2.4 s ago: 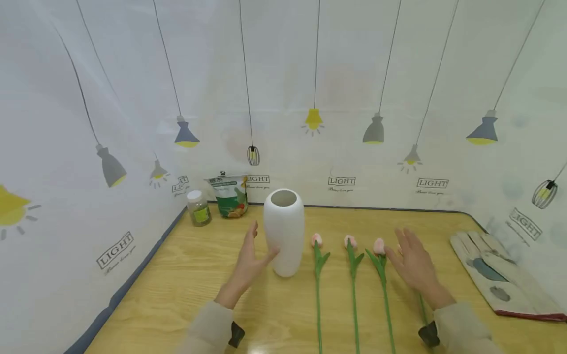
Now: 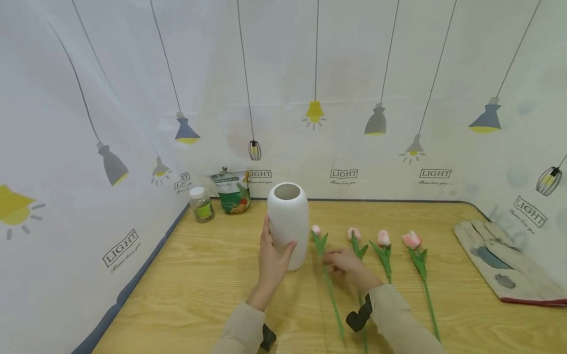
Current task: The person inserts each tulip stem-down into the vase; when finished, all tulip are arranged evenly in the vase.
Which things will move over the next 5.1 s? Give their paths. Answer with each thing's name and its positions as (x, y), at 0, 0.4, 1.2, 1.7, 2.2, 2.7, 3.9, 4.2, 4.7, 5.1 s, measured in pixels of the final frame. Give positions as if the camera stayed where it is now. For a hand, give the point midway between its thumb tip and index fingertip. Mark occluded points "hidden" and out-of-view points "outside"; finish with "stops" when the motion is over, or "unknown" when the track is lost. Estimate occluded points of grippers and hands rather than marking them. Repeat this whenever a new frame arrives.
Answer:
pale pink tulip: (324, 266) (335, 218) (347, 137) (342, 109) (304, 174) (293, 186) (288, 185) stops
right hand: (321, 252) (332, 213) (344, 137) (338, 110) (303, 174) (302, 181) (359, 254) (354, 259) (349, 260) (348, 250)

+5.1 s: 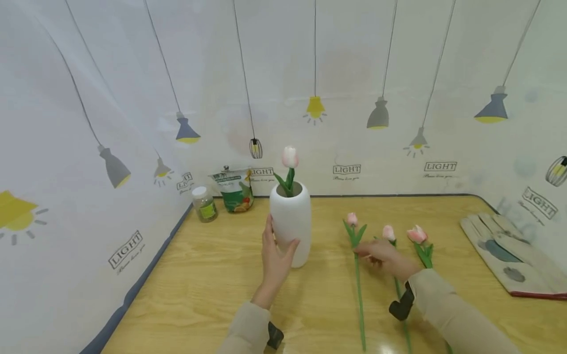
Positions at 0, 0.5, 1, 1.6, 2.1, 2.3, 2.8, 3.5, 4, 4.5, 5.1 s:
pink tulip: (356, 256) (360, 199) (349, 151) (352, 109) (311, 163) (301, 178) (295, 186) stops
pink tulip: (396, 275) (396, 275) (396, 275) (396, 275) (396, 275) (396, 275) (396, 275) (396, 275) (396, 275) (398, 270) (384, 243)
right hand: (352, 247) (357, 190) (346, 144) (346, 109) (309, 160) (301, 177) (301, 186) (304, 189) (382, 219) (391, 261) (371, 225)

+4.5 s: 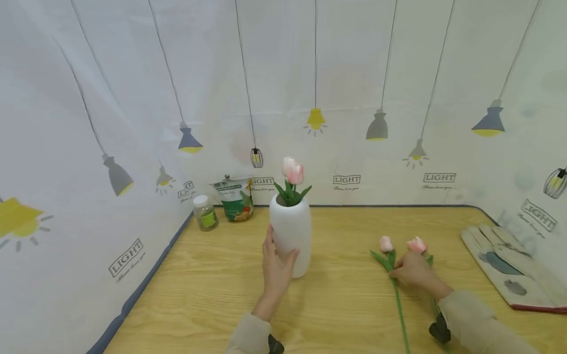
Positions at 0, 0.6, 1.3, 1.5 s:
pink tulip: (393, 278) (377, 249) (309, 137) (298, 114)
right hand: (391, 271) (370, 234) (322, 127) (312, 107)

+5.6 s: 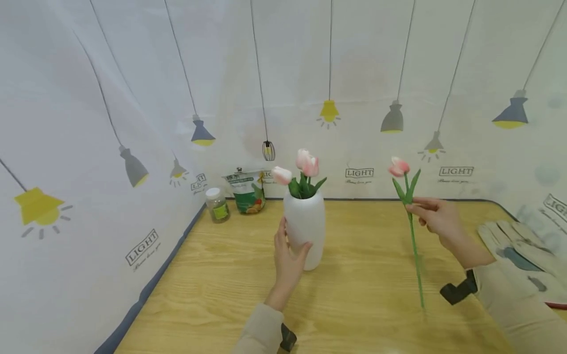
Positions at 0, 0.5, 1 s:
pink tulip with open bloom: (410, 214) (397, 142) (358, 107)
right hand: (403, 200) (394, 131) (361, 98)

